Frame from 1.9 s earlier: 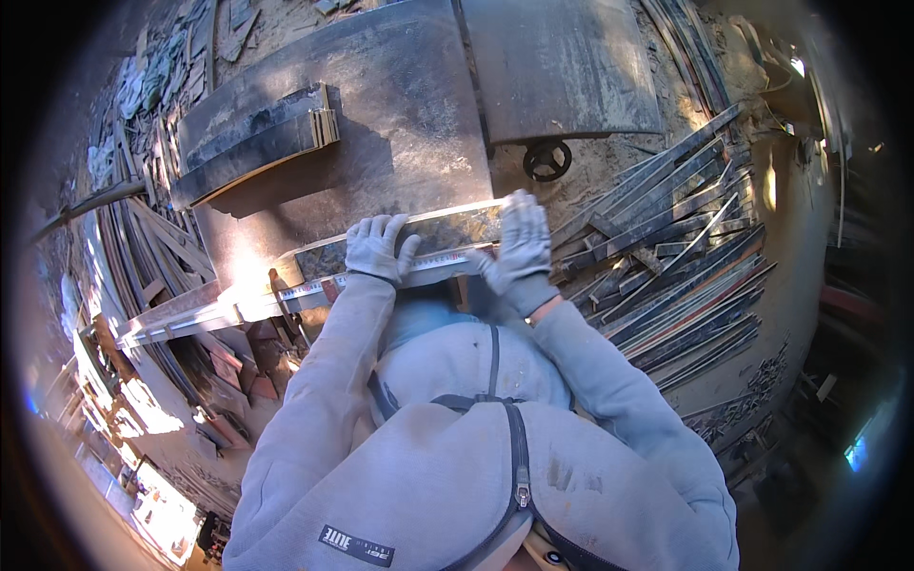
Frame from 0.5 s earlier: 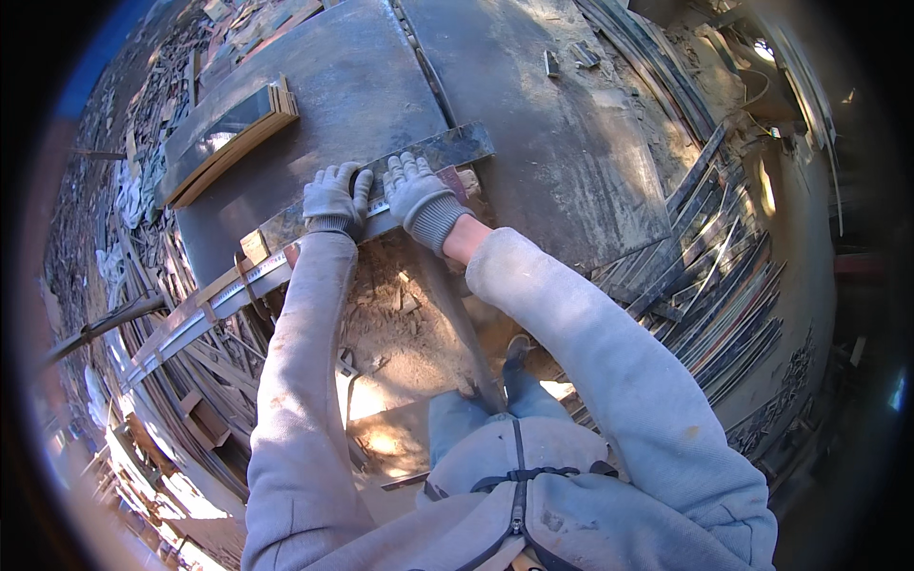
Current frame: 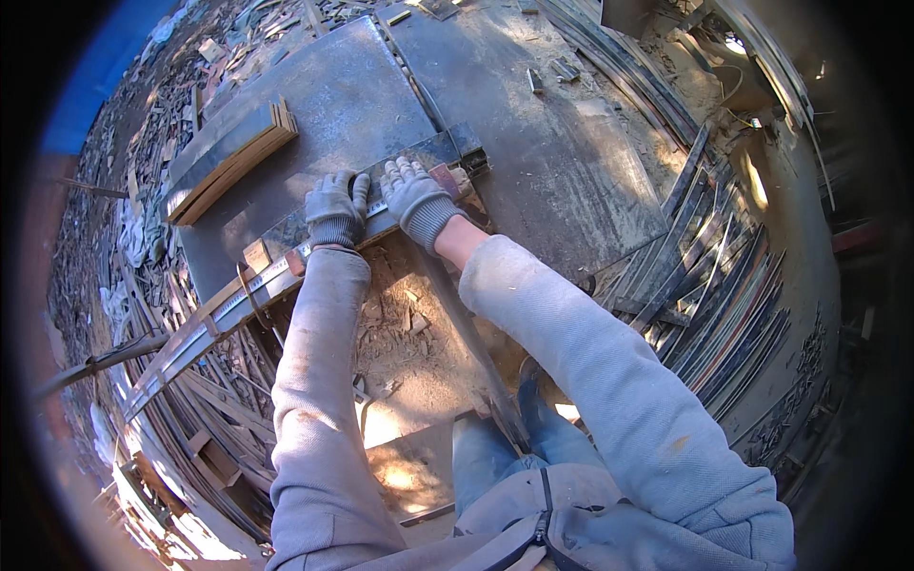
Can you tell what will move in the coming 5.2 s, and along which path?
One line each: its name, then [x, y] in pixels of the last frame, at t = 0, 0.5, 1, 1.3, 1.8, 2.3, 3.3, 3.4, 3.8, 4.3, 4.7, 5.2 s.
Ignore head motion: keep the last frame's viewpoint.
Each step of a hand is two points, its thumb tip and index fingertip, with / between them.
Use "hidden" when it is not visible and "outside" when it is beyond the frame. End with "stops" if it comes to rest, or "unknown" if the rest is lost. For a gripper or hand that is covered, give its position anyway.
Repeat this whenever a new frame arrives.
metal sliding saw table with fence: [317, 157] [358, 303] [425, 447] [425, 447] [425, 447] [425, 447] [418, 369] [404, 357] [344, 284] [415, 428] [477, 462] [477, 462]
bundle of short yellow-printed plywood strips: [371, 188] [439, 355] [510, 392] [545, 428] [506, 452] [489, 455] [503, 423] [495, 415] [452, 370] [518, 482] [552, 525] [464, 519]
left hand: [366, 177]/[353, 177] [443, 341]/[428, 325] [506, 419]/[479, 382] [502, 410]/[505, 391] [511, 444]/[498, 424] [489, 454]/[480, 434] [484, 408]/[464, 398] [477, 398]/[454, 387] [443, 348]/[420, 340] [523, 472]/[506, 463] [550, 517]/[541, 495] [450, 509]/[443, 489]
right hand: [390, 199]/[383, 173] [518, 317]/[536, 299] [589, 389]/[590, 315] [636, 408]/[634, 359] [568, 400]/[568, 370] [538, 414]/[566, 371] [517, 413]/[503, 387] [514, 401]/[498, 374] [481, 351]/[465, 318] [580, 430]/[597, 397] [605, 483]/[610, 458] [528, 466]/[525, 441]

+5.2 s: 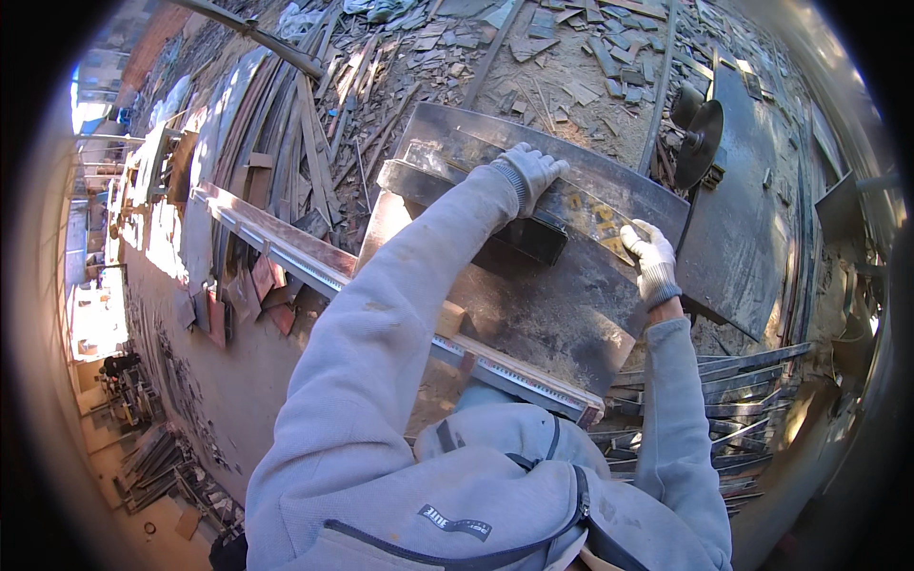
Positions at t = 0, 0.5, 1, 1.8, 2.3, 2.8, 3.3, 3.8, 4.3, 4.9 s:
bundle of short yellow-printed plywood strips: [557, 197] [488, 176] [477, 167] [498, 150] stops
left hand: [534, 201]/[566, 166] [473, 203]/[465, 231] [480, 199]/[485, 222] [460, 196]/[472, 204] [447, 182]/[457, 194] [445, 176]/[445, 206] [469, 176]/[461, 203] [462, 172]/[449, 199] [450, 169]/[445, 193] [457, 166]/[456, 189]
right hand: [624, 228]/[628, 222] [563, 210]/[581, 200] [521, 179]/[528, 181] [580, 171]/[571, 191] [611, 242]/[593, 242] [545, 269]/[551, 247] [539, 257]/[548, 237] [538, 251]/[551, 231] [534, 210]/[556, 193] [547, 200]/[561, 174]

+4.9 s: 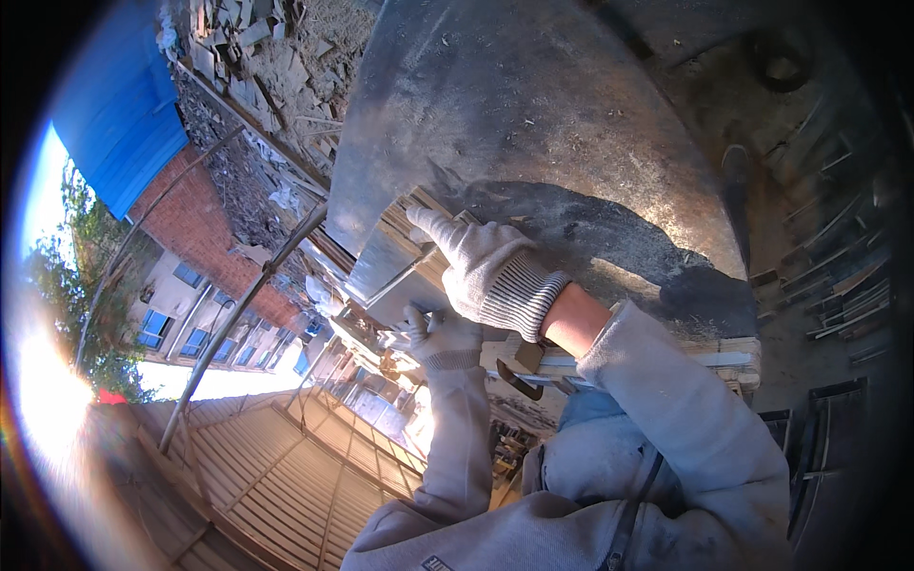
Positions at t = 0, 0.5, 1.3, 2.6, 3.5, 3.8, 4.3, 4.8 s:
short dark plywood strip: hidden hidden hidden [748, 327] [748, 327] [742, 342] [699, 388] [697, 392]
left hand: [405, 311]/[437, 282] [419, 302]/[451, 300] [479, 337]/[496, 310] [665, 416]/[676, 417] [708, 383]/[712, 375] [707, 390]/[711, 367] [690, 397]/[694, 384] [691, 404]/[693, 392]
right hand: [455, 269]/[429, 210] [674, 135]/[653, 135] unknown

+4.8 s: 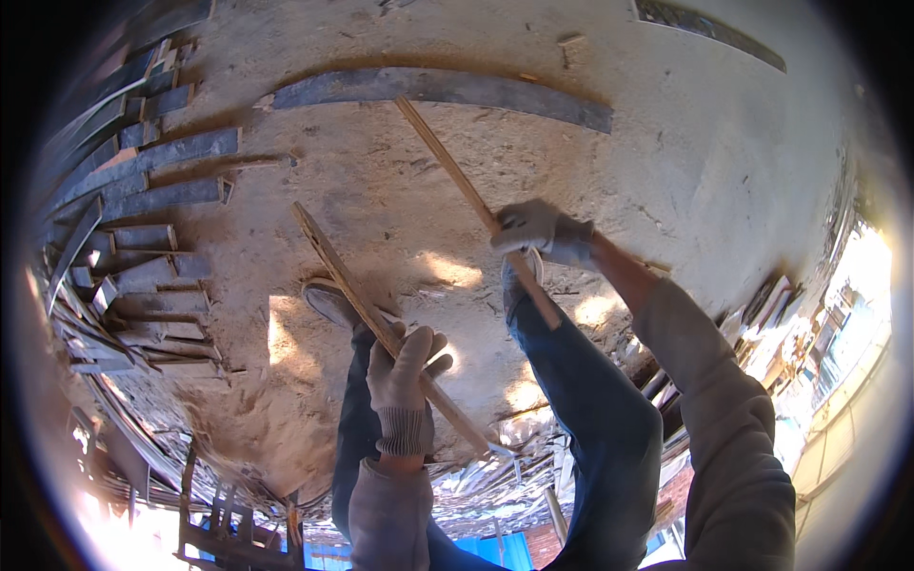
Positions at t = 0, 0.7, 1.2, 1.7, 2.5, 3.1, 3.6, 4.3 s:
short dark plywood strip: [388, 335] [376, 334] [390, 336] [387, 315] [593, 360] [732, 476] [733, 403] [749, 130]
short gray plywood strip: [481, 211] [468, 106] [628, 305] [598, 268] [649, 361] [766, 435] [740, 413] [763, 181]
medium gray plywood strip with tapered end: [446, 87] [411, 108] [650, 279] [623, 269] [679, 319] [808, 414] [802, 372] [785, 159]
short patterned plywood strip: [646, 268] [646, 268] [646, 268] [646, 268] [679, 335] [845, 411] [818, 423] [785, 153]
left hand: [418, 332]/[407, 328] [412, 333]/[398, 320] [418, 328]/[431, 325] [432, 315]/[436, 307] [656, 408]/[611, 361] [775, 527]/[761, 442] [778, 441]/[752, 387] [851, 280]/[811, 202]
right hand: [495, 250]/[495, 236] [528, 151]/[534, 120] [623, 312]/[622, 311] [586, 248]/[588, 268] [653, 427]/[612, 384] [773, 509]/[737, 476] [782, 514]/[721, 469] [775, 167]/[750, 188]

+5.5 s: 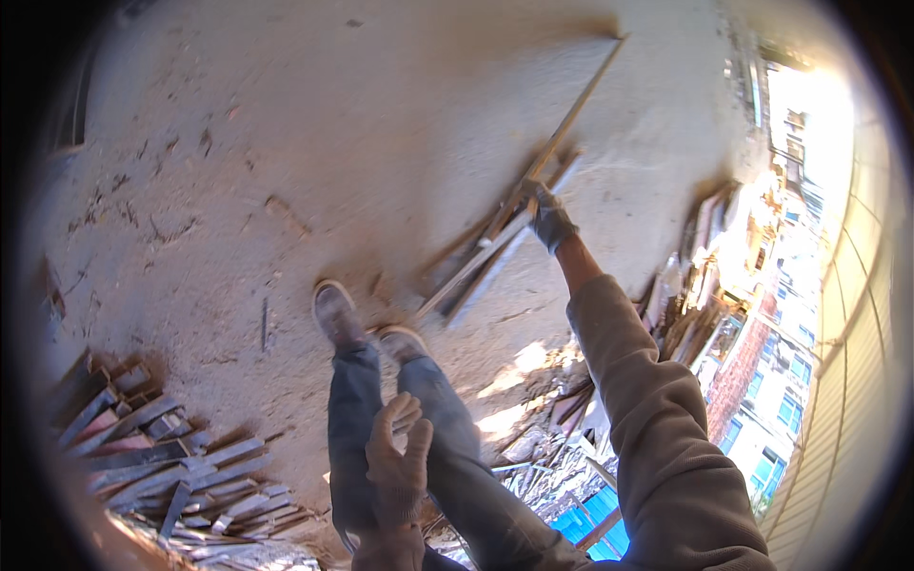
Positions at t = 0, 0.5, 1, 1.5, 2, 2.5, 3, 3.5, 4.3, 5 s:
long dark patterned plywood strip: [537, 171] [706, 360] outside outside outside outside hidden hidden hidden hidden
left hand: [426, 424]/[404, 399] [514, 495]/[479, 458] unknown
right hand: [536, 177]/[520, 180] [701, 472]/[672, 465] [685, 563]/[700, 552] outside outside unknown

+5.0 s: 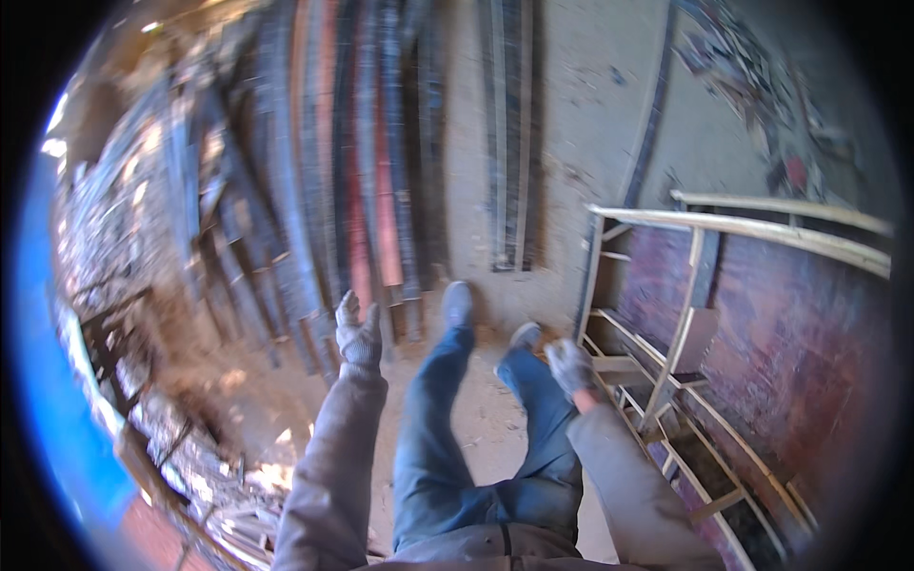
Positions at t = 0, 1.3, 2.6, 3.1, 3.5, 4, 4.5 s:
very long black plywood strip with pale edge: [511, 121] [528, 115] [525, 105] [522, 124] [522, 120] [469, 226] [395, 479]
very long dark printed plywood strip: [497, 121] [496, 105] [474, 97] [497, 90] [497, 90] [497, 90] hidden
left hand: [375, 303]/[350, 291] [514, 247]/[516, 242] [487, 252]/[471, 228] [514, 214]/[534, 216] [521, 224]/[534, 222] [510, 405]/[490, 346] outside
right hand: [548, 346]/[558, 350] [516, 240]/[550, 237] [515, 223]/[519, 223] [535, 224]/[529, 226] [524, 245]/[515, 246] [570, 296]/[543, 309] [388, 407]/[387, 380]

